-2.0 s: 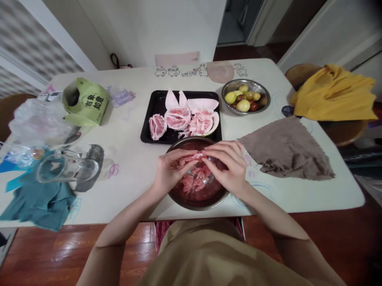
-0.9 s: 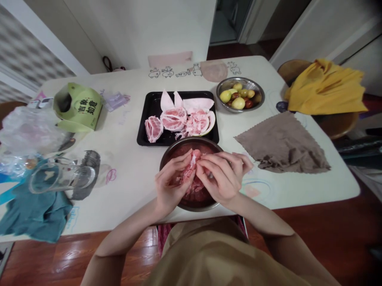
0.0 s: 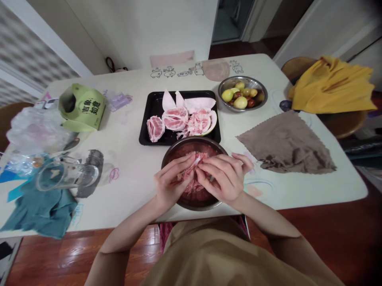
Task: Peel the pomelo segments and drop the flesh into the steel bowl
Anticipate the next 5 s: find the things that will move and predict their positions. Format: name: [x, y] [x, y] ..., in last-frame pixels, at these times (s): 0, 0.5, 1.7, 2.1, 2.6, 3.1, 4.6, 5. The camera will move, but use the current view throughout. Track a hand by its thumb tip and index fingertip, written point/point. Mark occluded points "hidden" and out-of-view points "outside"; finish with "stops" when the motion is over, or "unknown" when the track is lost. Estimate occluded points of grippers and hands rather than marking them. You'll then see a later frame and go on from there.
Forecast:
small piece of pink pomelo flesh: [194, 164] [193, 165] [192, 167] [192, 167] [192, 168] [193, 166] [190, 165] [186, 165]
right hand: [200, 166]/[200, 166] [202, 164]/[201, 166] [202, 163]/[202, 166] [204, 162]/[203, 167] [202, 163]/[201, 165] [211, 154]/[210, 159] [213, 125]/[211, 129] [204, 131]/[204, 132]

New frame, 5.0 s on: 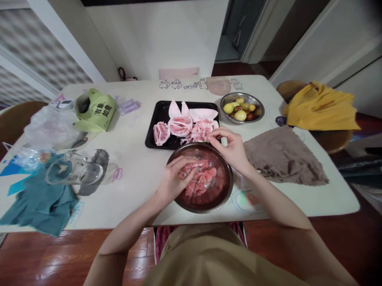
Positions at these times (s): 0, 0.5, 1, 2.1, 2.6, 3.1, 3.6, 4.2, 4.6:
left hand: [196, 168]/[200, 165] [202, 160]/[201, 157] [199, 156]/[200, 157] [190, 152]/[192, 151] [195, 157]/[196, 152] [197, 153]/[197, 151] [196, 157]/[200, 156] [196, 152]/[195, 149] [194, 151]/[196, 148]
right hand: [208, 137]/[208, 139] [201, 153]/[200, 155] [203, 133]/[203, 135] [194, 162]/[194, 165] [198, 151]/[195, 158] [198, 145]/[197, 150] [209, 128]/[203, 131] [211, 130]/[200, 129] [202, 147]/[197, 151]

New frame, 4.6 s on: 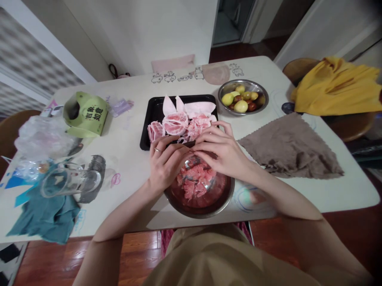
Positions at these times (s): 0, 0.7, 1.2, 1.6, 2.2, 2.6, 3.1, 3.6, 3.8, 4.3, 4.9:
large pomelo chunk with white pith: [175, 124] [175, 124] [175, 124] [175, 123] [170, 125] [179, 139] [180, 144] [179, 142] [179, 141] [172, 138] [172, 137]
left hand: [189, 154]/[190, 151] [194, 160]/[200, 155] [196, 163]/[203, 155] [164, 137]/[167, 131] [157, 132]/[155, 119] [178, 144]/[170, 122] [174, 148]/[173, 131] [170, 147]/[173, 132] [171, 147]/[173, 132] [164, 139]/[160, 123] [164, 140]/[162, 124]
right hand: [196, 150]/[191, 154] [203, 128]/[201, 131] [207, 129]/[197, 131] [175, 120]/[175, 115] [176, 124]/[175, 115] [182, 139]/[179, 123] [192, 151]/[183, 146] [197, 151]/[186, 148] [196, 154]/[181, 151] [193, 160]/[187, 158] [190, 164]/[183, 163]

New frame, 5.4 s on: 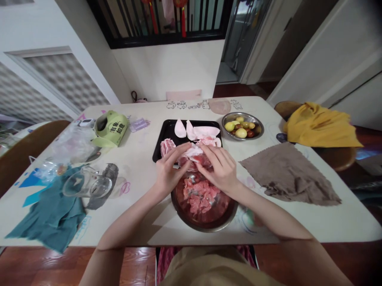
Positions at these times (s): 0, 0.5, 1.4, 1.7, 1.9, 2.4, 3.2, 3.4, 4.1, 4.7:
large pomelo chunk with white pith: [194, 155] [180, 139] [177, 143] [177, 144] [180, 145] [178, 146] [177, 141] [181, 151] [184, 156] [179, 139]
left hand: [189, 159]/[191, 147] [178, 143]/[178, 131] [177, 146]/[176, 139] [177, 148]/[179, 140] [179, 148]/[180, 141] [179, 147]/[179, 143] [177, 144]/[177, 134] [182, 160]/[182, 148] [183, 167]/[185, 153] [182, 144]/[181, 130]
right hand: [199, 161]/[201, 144] [185, 143]/[181, 132] [183, 145]/[178, 140] [183, 146]/[178, 141] [184, 146]/[180, 142] [183, 145]/[178, 142] [177, 144]/[173, 134] [182, 160]/[178, 143] [190, 166]/[183, 149] [184, 147]/[179, 135]

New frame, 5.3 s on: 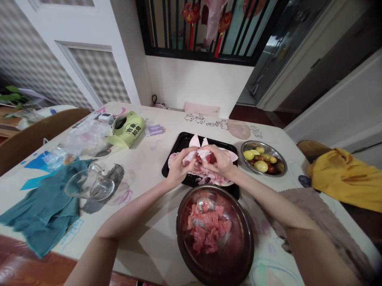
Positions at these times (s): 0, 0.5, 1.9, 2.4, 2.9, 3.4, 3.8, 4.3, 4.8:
pomelo segment in pale membrane: [207, 156] [223, 143] [224, 156] [229, 160] [227, 156] [229, 163] [228, 160] [224, 155] [228, 166]
left hand: [196, 159]/[197, 150] [190, 152]/[188, 146] [215, 163]/[217, 151] [226, 159]/[221, 160] [225, 164]/[224, 150] [223, 168]/[235, 160] [223, 165]/[236, 158] [218, 161]/[227, 153] [224, 172]/[232, 162]
right hand: [201, 161]/[200, 149] [218, 141]/[224, 130] [227, 162]/[233, 148] [225, 173]/[231, 155] [237, 168]/[238, 156] [240, 169]/[236, 165] [245, 169]/[243, 170] [226, 192]/[218, 191] [235, 178]/[235, 168]

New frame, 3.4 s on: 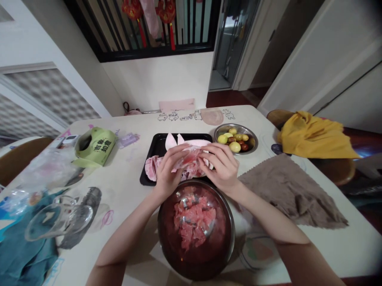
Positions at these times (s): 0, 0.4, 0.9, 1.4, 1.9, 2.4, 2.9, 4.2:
pomelo segment in pale membrane: [189, 156] [183, 154] [180, 151] [186, 160] [188, 159] [189, 158] [190, 162] [182, 151]
left hand: [186, 162]/[190, 153] [183, 160]/[186, 151] [179, 158]/[179, 148] [186, 167]/[185, 156] [188, 161]/[190, 158] [183, 162]/[188, 157] [184, 171]/[193, 163] [182, 153]/[177, 143]
right hand: [202, 159]/[196, 157] [206, 157]/[204, 159] [195, 185]/[187, 186] [198, 169]/[188, 161] [199, 164]/[193, 158] [199, 162]/[193, 154] [201, 169]/[195, 162] [200, 148]/[195, 146]

